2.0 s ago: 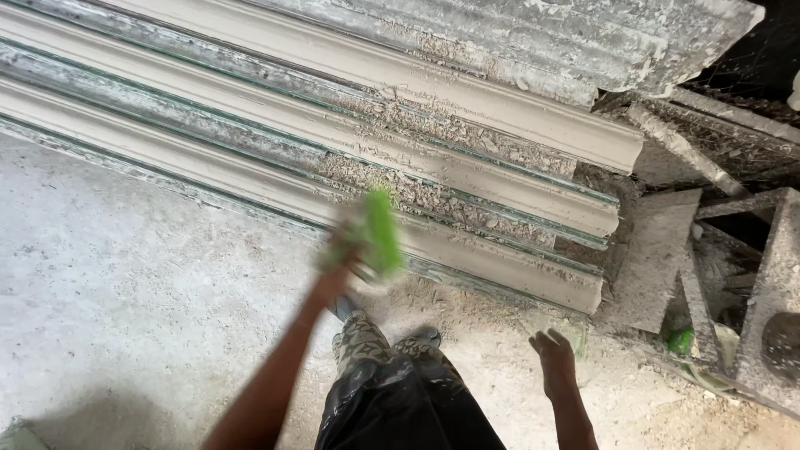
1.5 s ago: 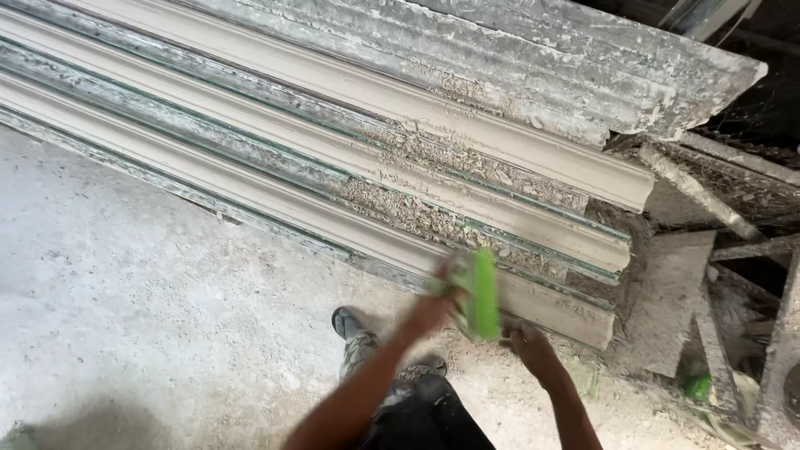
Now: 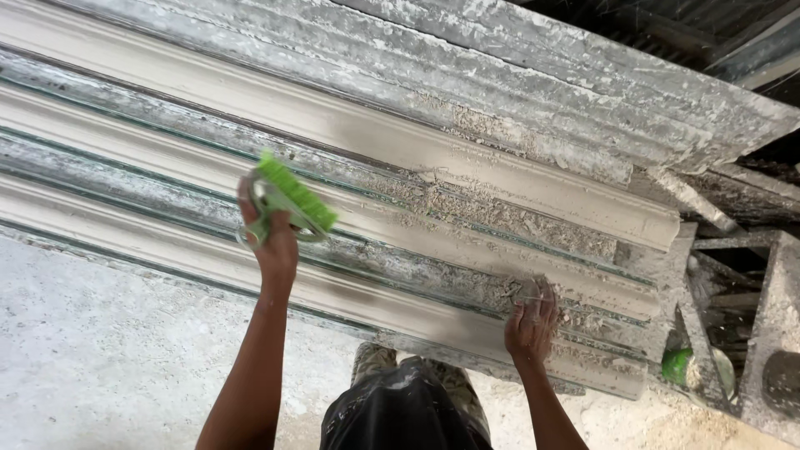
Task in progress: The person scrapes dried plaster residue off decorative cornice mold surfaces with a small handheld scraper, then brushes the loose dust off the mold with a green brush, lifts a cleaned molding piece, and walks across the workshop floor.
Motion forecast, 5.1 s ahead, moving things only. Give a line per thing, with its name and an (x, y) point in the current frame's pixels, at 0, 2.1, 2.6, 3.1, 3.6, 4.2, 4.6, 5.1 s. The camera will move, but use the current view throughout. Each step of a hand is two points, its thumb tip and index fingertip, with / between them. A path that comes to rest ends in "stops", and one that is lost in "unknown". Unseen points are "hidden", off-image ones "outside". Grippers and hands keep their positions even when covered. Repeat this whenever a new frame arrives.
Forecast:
green hand brush: (290, 200) (436, 200) (409, 217) (352, 120) (418, 98) (498, 161) (446, 127) (412, 110)
left hand: (302, 208)/(295, 183) (429, 204)/(410, 173) (403, 215)/(385, 193) (368, 109)/(338, 78) (421, 97)/(387, 60) (483, 151)/(483, 121) (437, 118)/(413, 94) (413, 114)/(386, 97)
right hand: (522, 305)/(533, 285) (564, 250)/(580, 233) (563, 244)/(577, 229) (552, 244)/(572, 226) (585, 252)/(606, 231) (599, 253)/(623, 234) (602, 248)/(625, 232) (669, 227)/(665, 224)

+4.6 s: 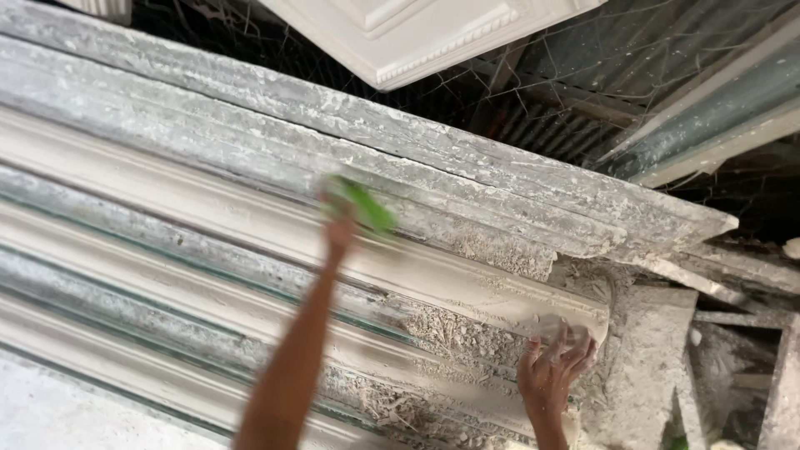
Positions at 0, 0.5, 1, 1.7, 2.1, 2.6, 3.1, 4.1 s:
green hand brush: (358, 204) (310, 191) (545, 285) (558, 314) (425, 271) (376, 259) (544, 377) (218, 338)
left hand: (345, 195)/(319, 172) (305, 197)/(283, 178) (520, 271)/(509, 237) (538, 312)/(534, 269) (440, 305)/(434, 266) (361, 279)/(352, 246) (515, 354)/(499, 310) (223, 351)/(206, 316)
right hand: (535, 340)/(564, 321) (623, 315)/(627, 307) (608, 301)/(605, 296) (638, 328)/(639, 321) (596, 359)/(561, 354) (631, 383)/(622, 380) (588, 365)/(590, 352) outside

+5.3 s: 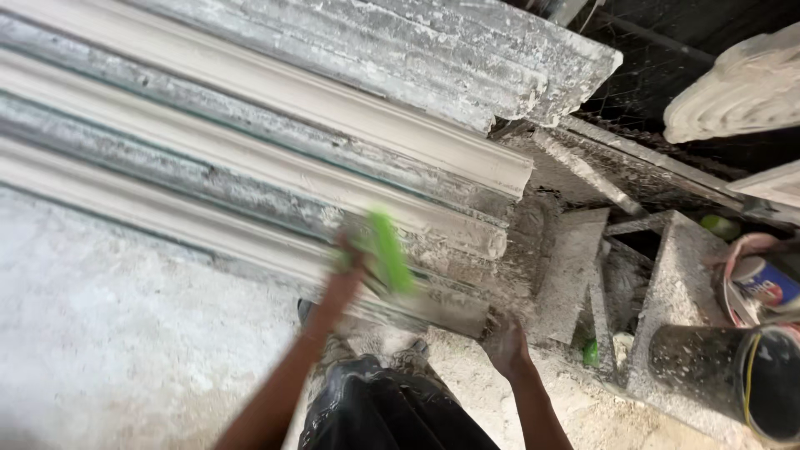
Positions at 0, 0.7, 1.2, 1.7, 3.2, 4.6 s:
green hand brush: (381, 254) (220, 234) (432, 335) (475, 294) (277, 170) (342, 143)
left hand: (356, 252)/(352, 228) (245, 243)/(221, 210) (413, 345)/(410, 325) (460, 281)/(449, 252) (277, 182)/(268, 164) (351, 141)/(327, 109)
right hand: (509, 308)/(484, 301) (507, 315)/(499, 308) (492, 316)/(474, 311) (509, 273)/(490, 267) (530, 254)/(522, 251) (517, 223)/(516, 222)

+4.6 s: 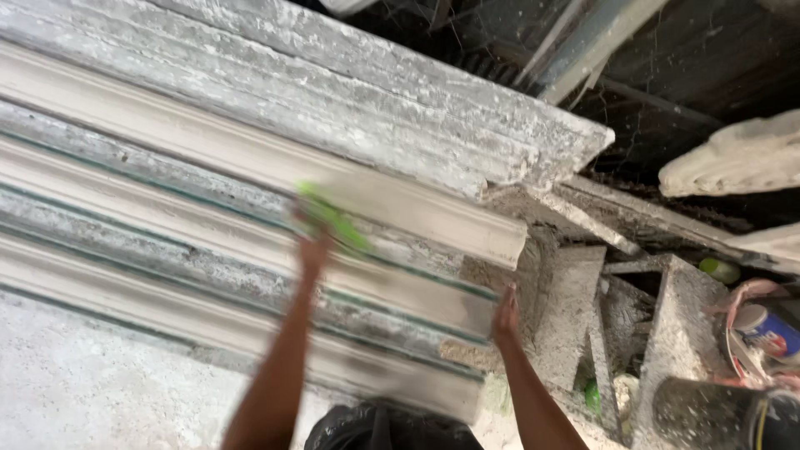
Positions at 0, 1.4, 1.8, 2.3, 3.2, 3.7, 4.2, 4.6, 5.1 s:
green hand brush: (330, 217) (457, 298) (387, 304) (405, 393) outside outside outside outside outside
left hand: (339, 215)/(314, 185) (462, 302)/(440, 268) (422, 324)/(392, 294) (375, 410)/(378, 374) outside outside outside outside outside
right hand: (513, 282)/(512, 276) (522, 293)/(502, 290) (538, 338)/(532, 327) (459, 333)/(432, 305) outside outside outside outside outside

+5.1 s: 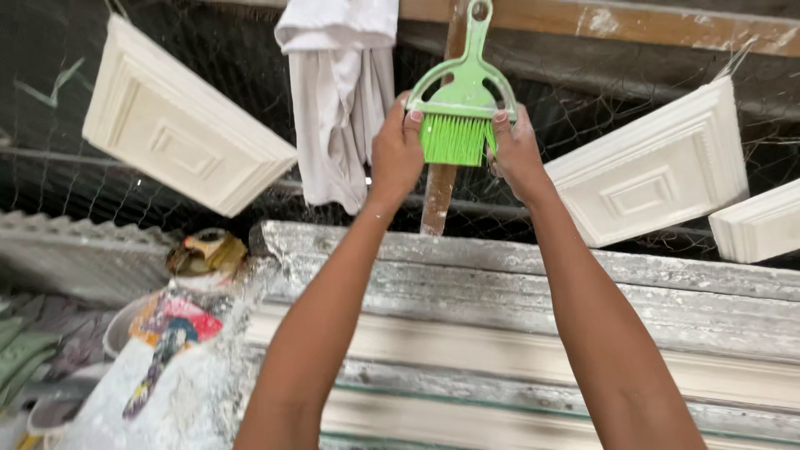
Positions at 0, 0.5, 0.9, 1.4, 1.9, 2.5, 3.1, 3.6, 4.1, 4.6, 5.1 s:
long white plaster cornice molding: (500, 357) (500, 357) (500, 357) (500, 357) (489, 368) (512, 386) (532, 376) (607, 394) (596, 391) (573, 394) (565, 391)
left hand: (416, 110)/(412, 89) (339, 310)/(330, 290) (321, 409)/(316, 388) (247, 316)/(225, 309) (245, 316)/(247, 310) (286, 336)/(270, 327) (449, 370)/(455, 379) (442, 368)/(435, 378) (428, 365)/(410, 384) (424, 369)/(415, 389) (428, 366)/(422, 382)
right hand: (498, 108)/(494, 108) (472, 359)/(474, 362) outside (481, 374)/(478, 379) (506, 367)/(508, 375) (499, 357)/(500, 371) (483, 371)/(471, 379) (715, 408)/(704, 411) (707, 407)/(702, 412) (708, 415)/(703, 419) (720, 413)/(712, 420)

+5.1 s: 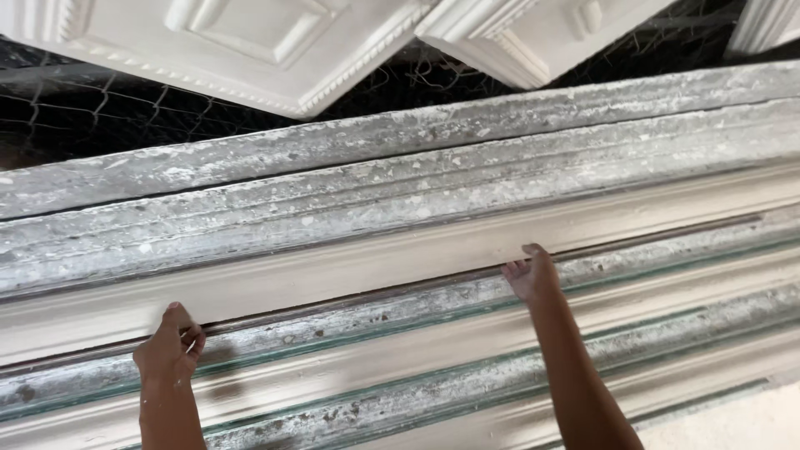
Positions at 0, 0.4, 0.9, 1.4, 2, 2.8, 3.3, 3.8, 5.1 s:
long white plaster cornice molding: (375, 265) (391, 262) (396, 243) (408, 258) outside (262, 181) (566, 188) outside outside
left hand: (172, 306)/(179, 321) (172, 299)/(180, 314) (154, 276)/(159, 287) (124, 308)/(127, 321) outside unknown
right hand: (525, 244)/(520, 250) (610, 212)/(600, 210) (639, 189)/(651, 195) (668, 197)/(680, 208) (670, 383)/(660, 375) outside outside outside unknown

